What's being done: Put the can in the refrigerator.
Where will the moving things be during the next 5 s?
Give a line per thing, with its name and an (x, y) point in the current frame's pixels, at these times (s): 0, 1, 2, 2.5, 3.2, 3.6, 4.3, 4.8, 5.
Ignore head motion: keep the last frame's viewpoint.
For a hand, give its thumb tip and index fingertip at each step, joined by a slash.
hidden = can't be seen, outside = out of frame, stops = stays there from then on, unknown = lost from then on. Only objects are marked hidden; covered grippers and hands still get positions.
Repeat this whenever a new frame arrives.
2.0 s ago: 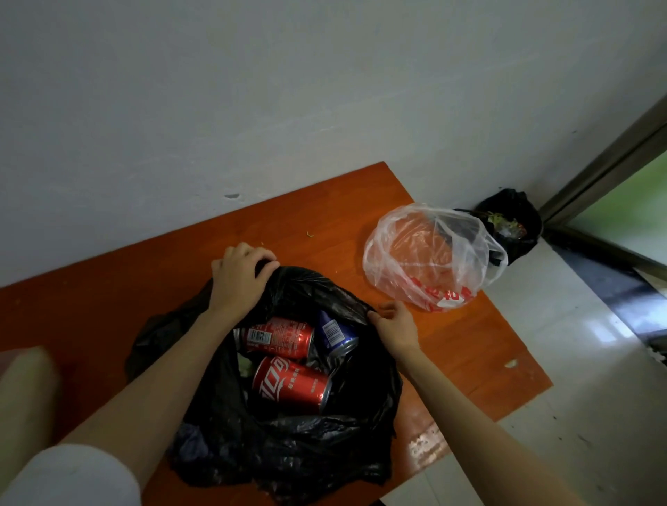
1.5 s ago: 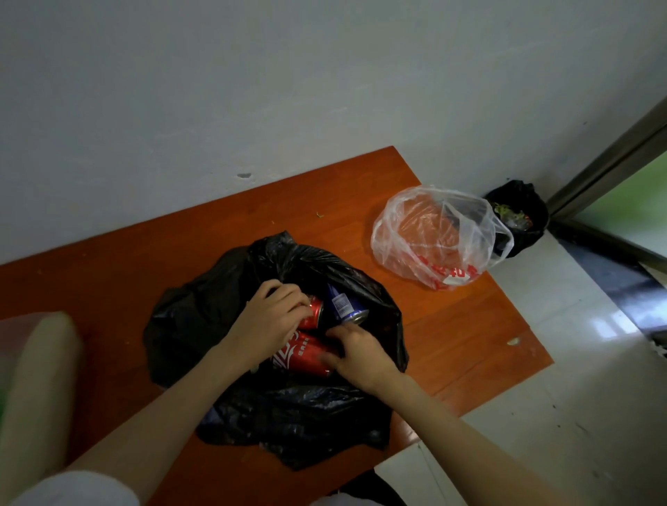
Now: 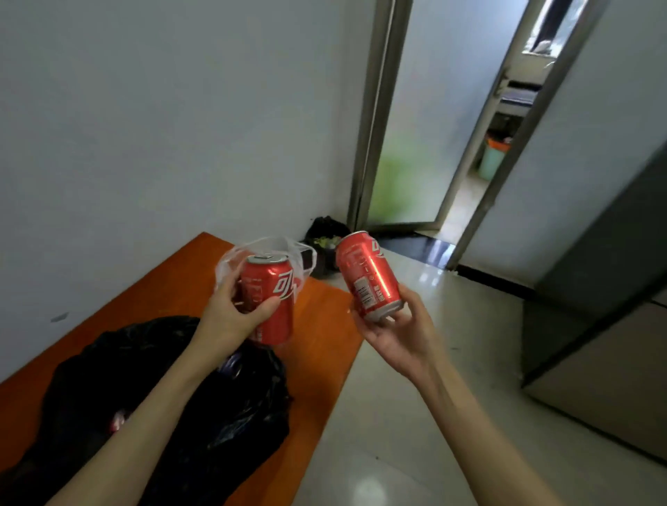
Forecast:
red cola can: (268, 298) outside outside outside outside outside outside stops
red cola can: (369, 275) outside outside outside outside outside stops
left hand: (289, 298)/(257, 261) outside outside outside outside outside outside outside outside
right hand: (387, 282)/(367, 289) outside outside outside outside outside outside outside outside/(539, 491)

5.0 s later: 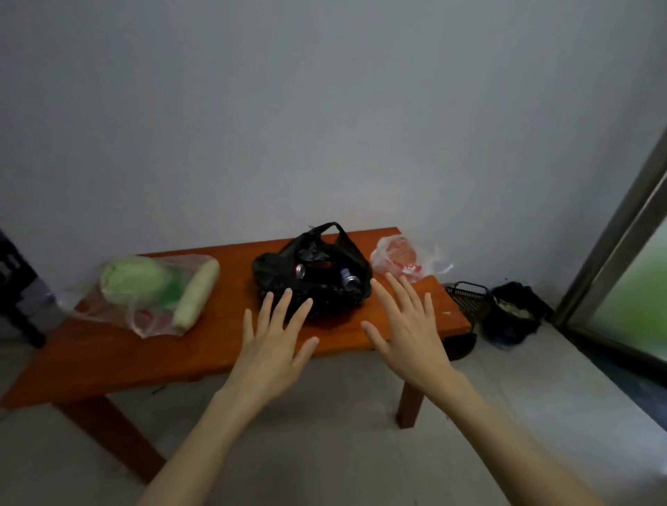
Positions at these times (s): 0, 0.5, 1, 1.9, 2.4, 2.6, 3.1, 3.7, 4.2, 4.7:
red cola can: (300, 271) (300, 271) (299, 272) (298, 272) (300, 262) (302, 255) (330, 227) (526, 407) outside hidden
blue Pepsi can: (349, 280) (349, 280) (349, 280) (343, 279) (335, 273) (331, 270) (369, 258) outside hidden hidden
left hand: (319, 334)/(309, 292) (294, 256)/(295, 241) (308, 256)/(314, 249) (295, 273)/(303, 261) (305, 265)/(301, 257) (305, 253)/(302, 250) (338, 223)/(339, 214) (549, 397)/(566, 378) unknown
right hand: (362, 320)/(372, 276) (337, 249)/(347, 230) (339, 257)/(344, 249) (336, 278)/(353, 273) (329, 272)/(341, 260) (325, 266)/(338, 255) (364, 245)/(389, 238) outside unknown

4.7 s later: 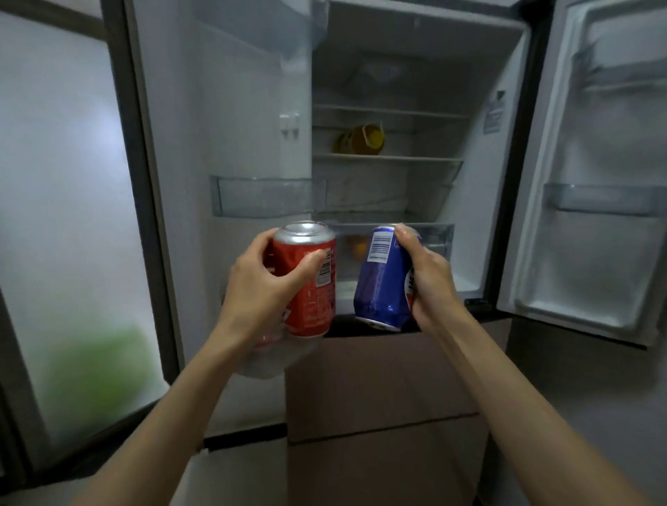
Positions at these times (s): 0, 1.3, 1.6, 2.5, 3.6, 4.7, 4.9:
red cola can: (305, 279) (257, 170) (253, 170) (258, 164) stops
blue Pepsi can: (387, 278) (302, 168) stops
left hand: (321, 257)/(304, 230) (289, 134)/(261, 153) (284, 133)/(235, 122) (280, 149)/(257, 115) unknown
right hand: (393, 229)/(383, 239) (290, 127)/(293, 130) (289, 126)/(293, 127) (298, 153)/(302, 120) unknown

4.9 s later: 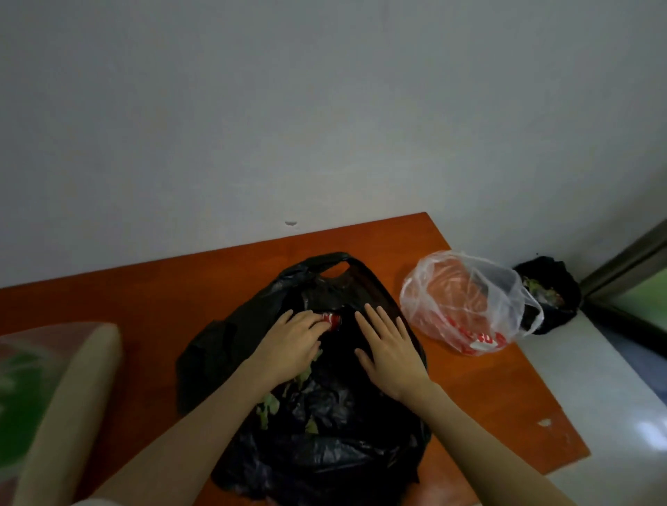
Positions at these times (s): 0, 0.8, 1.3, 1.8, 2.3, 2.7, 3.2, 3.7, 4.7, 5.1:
red cola can: (328, 320) (327, 309) (341, 299) (395, 291) outside hidden hidden hidden hidden hidden
left hand: (323, 335)/(334, 313) (332, 323)/(330, 287) (348, 297)/(340, 274) (364, 259)/(363, 231) outside unknown
right hand: (354, 343)/(357, 305) (359, 332)/(363, 307) (335, 318)/(351, 285) (375, 304)/(403, 268) outside unknown

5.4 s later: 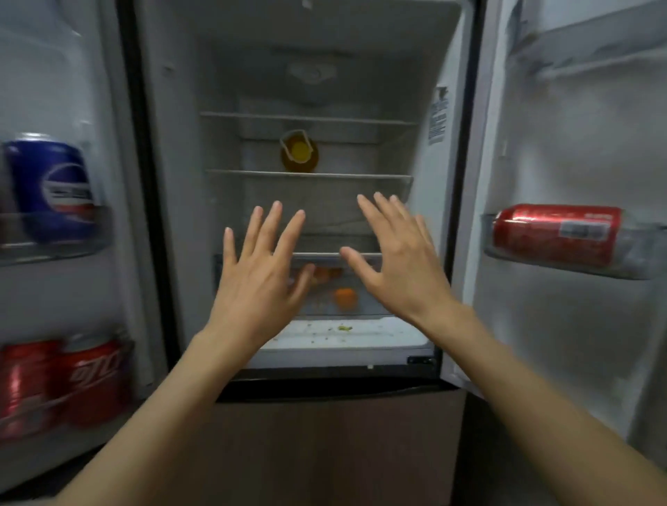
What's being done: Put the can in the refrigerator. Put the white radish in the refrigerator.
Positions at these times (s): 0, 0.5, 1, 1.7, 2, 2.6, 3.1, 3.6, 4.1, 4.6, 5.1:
left hand: (314, 264)/(301, 207) outside unknown
right hand: (341, 247)/(357, 191) outside unknown

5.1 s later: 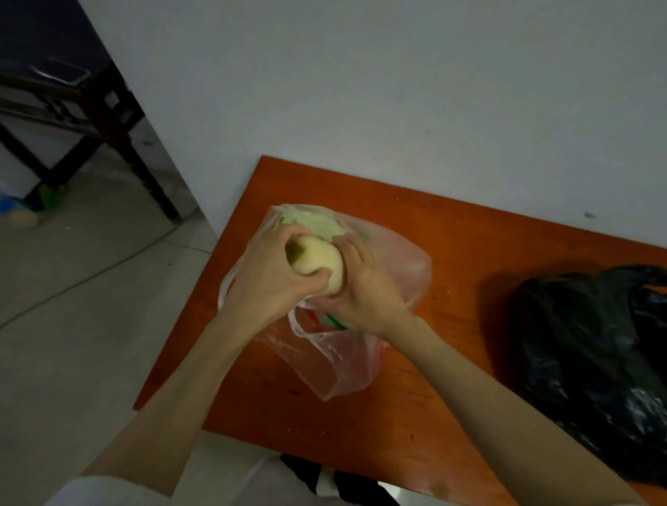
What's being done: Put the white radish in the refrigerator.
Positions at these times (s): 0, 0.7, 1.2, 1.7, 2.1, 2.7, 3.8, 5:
long white radish: (316, 263) (350, 203) (461, 44) outside hidden hidden hidden hidden
clear plastic bag with green print: (333, 303) (354, 297) (354, 297) (354, 297) hidden hidden hidden hidden
left hand: (332, 271)/(314, 230) (388, 169)/(378, 96) outside unknown
right hand: (302, 299)/(332, 246) (335, 224)/(345, 164) (424, 53)/(481, 0) unknown

